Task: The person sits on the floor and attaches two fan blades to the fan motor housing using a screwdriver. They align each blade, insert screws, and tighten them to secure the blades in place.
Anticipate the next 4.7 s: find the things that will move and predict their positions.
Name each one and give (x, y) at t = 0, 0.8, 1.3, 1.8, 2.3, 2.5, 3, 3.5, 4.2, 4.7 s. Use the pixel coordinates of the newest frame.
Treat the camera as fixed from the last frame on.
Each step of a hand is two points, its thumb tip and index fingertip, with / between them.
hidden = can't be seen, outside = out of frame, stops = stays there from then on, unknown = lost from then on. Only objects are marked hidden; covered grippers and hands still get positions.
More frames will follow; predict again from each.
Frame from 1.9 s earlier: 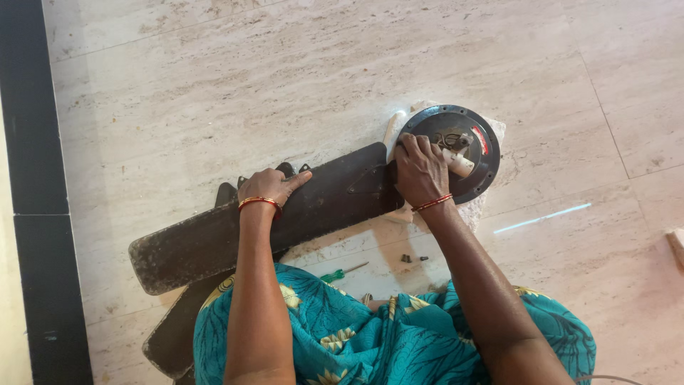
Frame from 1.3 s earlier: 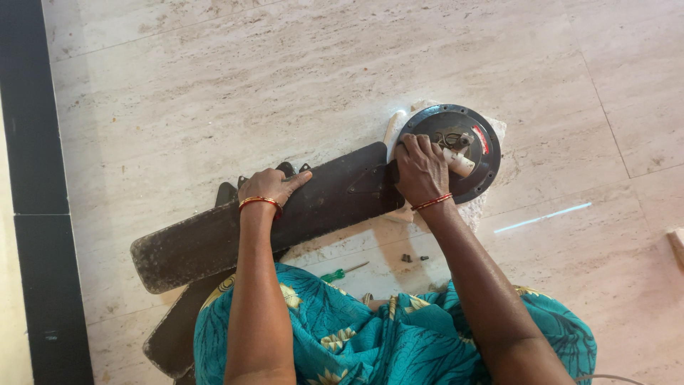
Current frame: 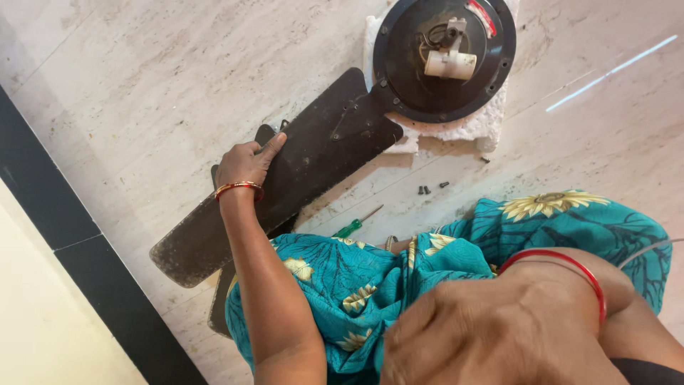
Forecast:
green-handled screwdriver: (356, 224) (356, 224) (356, 224) (356, 224) (342, 226) (349, 223) (417, 146) (467, 60) (408, 69) (402, 68)
dusty dark brown fan blade: (282, 178) (284, 177) (277, 184) (277, 167) (276, 171) (275, 169) (274, 157) (279, 167) (271, 174) (269, 171)
left hand: (287, 138)/(265, 166) (290, 138)/(265, 170) (293, 141)/(270, 170) (288, 134)/(267, 152) (285, 149)/(265, 150) (287, 147)/(262, 142) (286, 144)/(259, 131) (295, 142)/(247, 107) (332, 165)/(285, 99) (328, 156)/(292, 108)
right hand: outside outside (558, 253)/(552, 222) (446, 204)/(449, 196) (361, 243)/(344, 232) (361, 232)/(352, 228) (405, 202)/(409, 187) (450, 110)/(508, 23) (393, 92)/(402, 46) (387, 88)/(396, 44)

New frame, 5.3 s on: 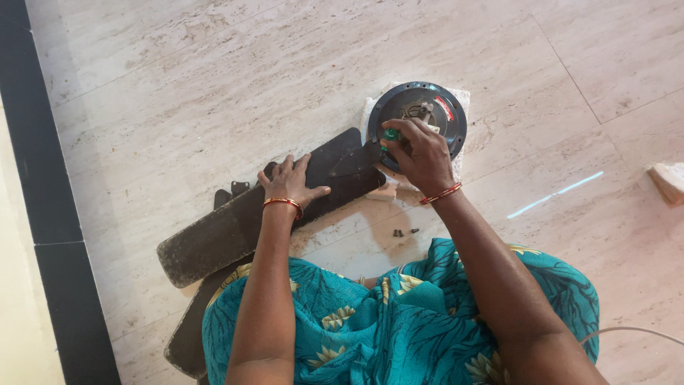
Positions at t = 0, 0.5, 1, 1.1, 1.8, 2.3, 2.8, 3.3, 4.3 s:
green-handled screwdriver: (388, 139) (403, 134) (396, 136) (399, 136) (387, 143) (394, 138) (394, 143) (393, 144) (388, 142)
left hand: (331, 193)/(308, 156) (331, 191)/(308, 156) (336, 186)/(313, 151) (346, 197)/(323, 155) (365, 237)/(352, 220) (359, 231)/(348, 216) stops
right hand: (383, 141)/(387, 125) (391, 137)/(395, 114) (381, 141)/(398, 131) (386, 133)/(409, 130) (381, 142)/(388, 127) (386, 129)/(409, 125) (387, 130)/(410, 129) (388, 130)/(406, 131) (387, 129)/(397, 105)

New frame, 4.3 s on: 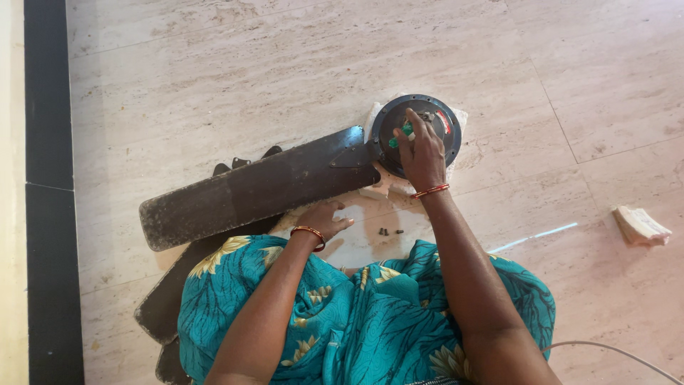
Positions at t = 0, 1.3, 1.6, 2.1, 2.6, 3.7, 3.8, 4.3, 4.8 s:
green-handled screwdriver: (398, 139) (379, 181) (401, 134) (402, 132) (402, 133) (385, 138) (385, 137) (393, 133) (410, 117)
right hand: (398, 128)/(410, 109) (373, 152)/(383, 150) (402, 129)/(412, 121) (406, 128)/(411, 123) (405, 127)/(411, 122) (390, 137)/(388, 133) (388, 131)/(392, 130) (392, 135)/(401, 123) (407, 115)/(425, 114)

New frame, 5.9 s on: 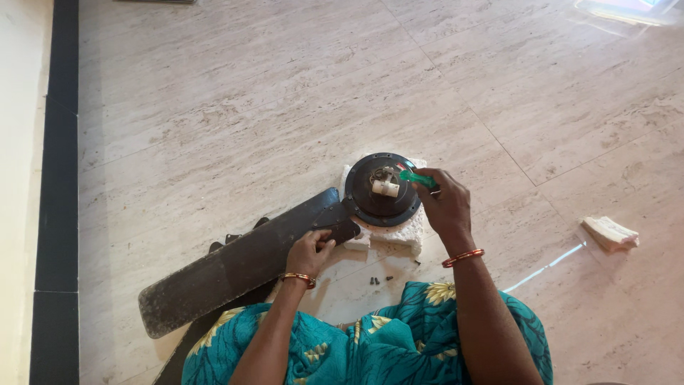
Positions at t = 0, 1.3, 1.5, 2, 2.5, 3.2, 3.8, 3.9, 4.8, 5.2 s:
green-handled screwdriver: (413, 178) (376, 183) (377, 180) (368, 186) (365, 187) (355, 189) (356, 182) stops
left hand: (334, 242)/(329, 233) (369, 248)/(354, 216) stops
right hand: (413, 184)/(417, 172) (379, 187)/(381, 169) (384, 183)/(385, 168) (373, 185)/(374, 169) (371, 186)/(371, 171) (348, 193)/(349, 180) (355, 181)/(357, 161) (355, 180)/(355, 165) stops

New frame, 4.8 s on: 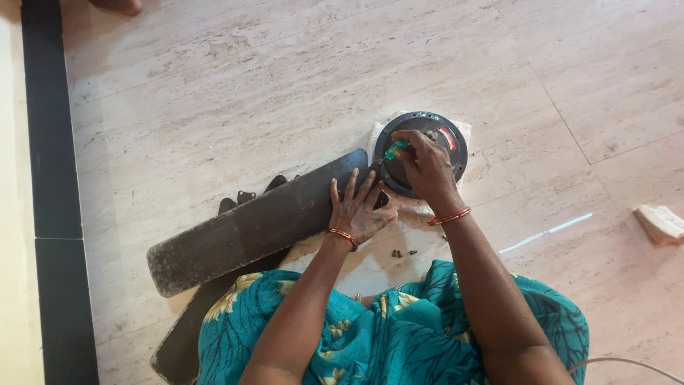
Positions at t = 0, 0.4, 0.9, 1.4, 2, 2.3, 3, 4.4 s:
right hand: (396, 151)/(396, 135) (392, 149)/(395, 134) (379, 153)/(402, 150) (395, 151)/(400, 136) (404, 150)/(402, 133) (406, 153)/(398, 136) (402, 153)/(394, 139) (388, 156)/(391, 147)

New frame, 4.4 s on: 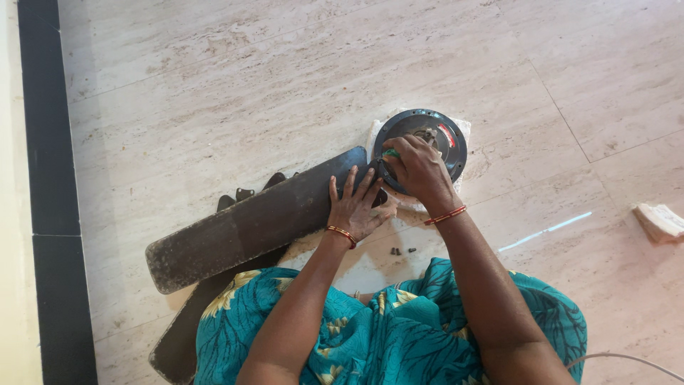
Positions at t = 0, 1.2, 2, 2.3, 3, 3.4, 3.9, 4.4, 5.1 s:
green-handled screwdriver: (390, 154) (399, 147) (404, 148) (401, 149) (389, 153) (394, 153) (396, 155) (391, 152) (306, 75)
right hand: (386, 154)/(388, 145) (403, 149)/(407, 136) (414, 145)/(414, 124) (408, 148)/(407, 129) (386, 157)/(389, 141) (379, 151)/(394, 142) (386, 153)/(398, 143) (387, 155)/(402, 151) (391, 161)/(397, 158)

